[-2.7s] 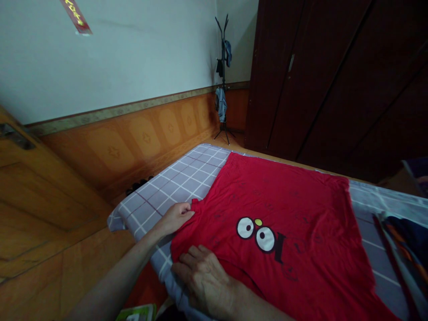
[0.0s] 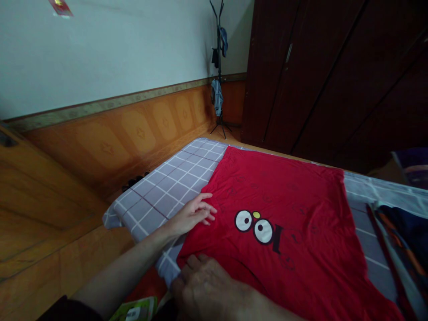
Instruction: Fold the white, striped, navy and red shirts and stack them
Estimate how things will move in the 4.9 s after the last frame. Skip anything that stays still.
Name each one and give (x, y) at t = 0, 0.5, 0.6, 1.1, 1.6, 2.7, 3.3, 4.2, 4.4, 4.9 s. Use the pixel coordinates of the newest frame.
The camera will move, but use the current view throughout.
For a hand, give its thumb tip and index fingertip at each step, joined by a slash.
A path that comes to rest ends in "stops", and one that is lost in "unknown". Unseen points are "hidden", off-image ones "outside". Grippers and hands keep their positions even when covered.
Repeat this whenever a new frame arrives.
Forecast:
red T-shirt with cartoon eyes: (275, 220) (272, 220) (272, 221) (270, 217) (268, 214) (265, 211) (265, 210) (263, 209) (265, 212) (263, 214)
left hand: (213, 210)/(213, 197) (206, 198)/(213, 195) (209, 199)/(213, 196) (213, 200)/(212, 197) (217, 201)/(214, 197) (211, 200)/(215, 200) (211, 198)/(210, 196) (219, 195)/(224, 184) (221, 201)/(226, 184) (230, 226)/(240, 204)
right hand: (178, 304)/(186, 290) (205, 256)/(200, 254) (205, 253)/(202, 254) (202, 254)/(202, 257) (202, 255)/(202, 257) (212, 248)/(213, 245) (213, 249)/(213, 251) (188, 257)/(192, 254) (180, 271)/(191, 273) unknown

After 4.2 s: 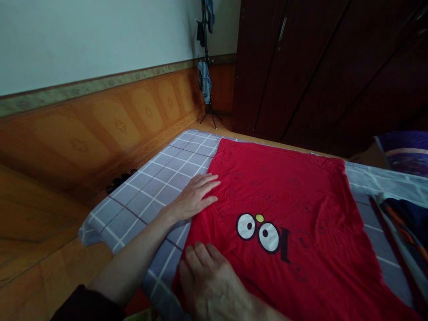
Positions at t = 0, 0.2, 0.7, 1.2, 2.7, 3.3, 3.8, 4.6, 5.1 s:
red T-shirt with cartoon eyes: (274, 219) (273, 220) (270, 222) (266, 222) (253, 213) stops
left hand: (217, 199)/(222, 185) (219, 205)/(223, 184) (231, 234)/(241, 208) (261, 297)/(294, 288) (351, 283)/(374, 278) (350, 271)/(368, 267) (348, 291)/(360, 260) (332, 271)/(352, 267) (332, 262)/(333, 260)
right hand: (184, 282)/(189, 276) (176, 298)/(190, 298) unknown

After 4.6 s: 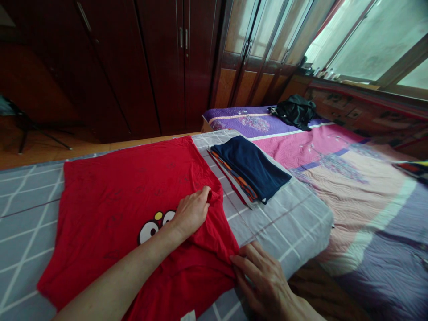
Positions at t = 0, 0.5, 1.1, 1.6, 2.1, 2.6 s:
left hand: (207, 204)/(212, 193) (205, 200)/(206, 197) (224, 229)/(222, 194) (219, 254)/(221, 239) (226, 253)/(218, 249) (240, 255)/(235, 247)
right hand: (241, 267)/(229, 265) (235, 267)/(228, 270) (236, 261)/(234, 269) (216, 195)/(214, 194) (214, 192)/(215, 194) (212, 193)/(216, 194)

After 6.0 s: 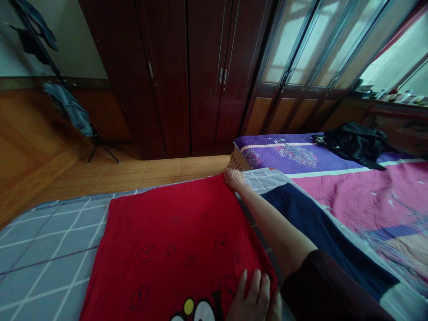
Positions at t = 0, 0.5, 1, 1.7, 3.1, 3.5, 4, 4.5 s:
left hand: (275, 310)/(275, 291) (277, 311)/(277, 288) (275, 316)/(279, 292) (276, 315)/(277, 291) (235, 260)/(242, 260) (164, 203)/(156, 195) (143, 201)/(128, 196) (144, 203)/(129, 197)
right hand: (224, 178)/(226, 173) (215, 222)/(216, 201) (230, 196)/(234, 196) (210, 225)/(213, 204) (207, 183)/(213, 178) (203, 197)/(210, 189) stops

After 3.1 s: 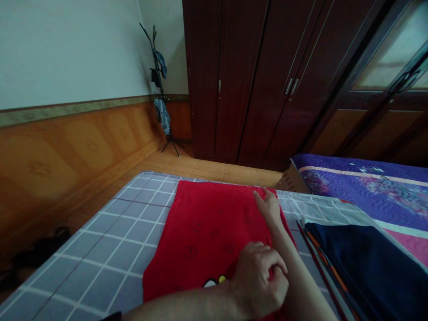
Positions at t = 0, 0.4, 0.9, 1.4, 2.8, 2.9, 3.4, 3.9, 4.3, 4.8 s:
red T-shirt with cartoon eyes: (217, 255) (217, 255) (217, 255) (217, 255) (223, 254) (223, 254) (223, 255) (221, 257) (219, 265) (219, 265)
left hand: (275, 269)/(282, 273) (213, 196)/(208, 188) (199, 189)/(189, 182) (200, 191)/(190, 183) (182, 187)/(183, 189) (183, 191)/(186, 191) (182, 189)/(184, 191) (188, 187)/(191, 188) (194, 188)/(192, 180) (201, 184)/(195, 174)
right hand: (254, 192)/(261, 189) (247, 204)/(255, 199) stops

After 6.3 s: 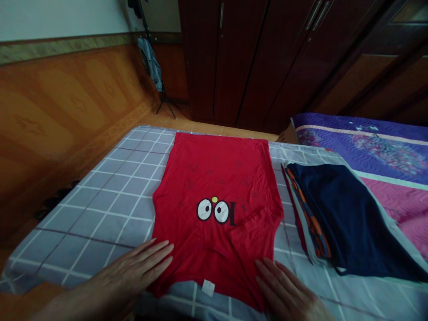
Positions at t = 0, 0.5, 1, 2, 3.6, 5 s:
red T-shirt with cartoon eyes: (216, 205) (217, 202) (217, 202) (217, 198) (218, 189) (216, 195)
left hand: (131, 283)/(174, 261) (156, 291)/(185, 277) (182, 289)/(188, 291) (164, 253)/(181, 237) (193, 146)/(193, 147) (187, 145)/(188, 138)
right hand: (288, 304)/(254, 283) (273, 286)/(252, 263) (269, 296)/(249, 274) (259, 256)/(254, 260) (254, 148)/(260, 153) (253, 147)/(250, 146)

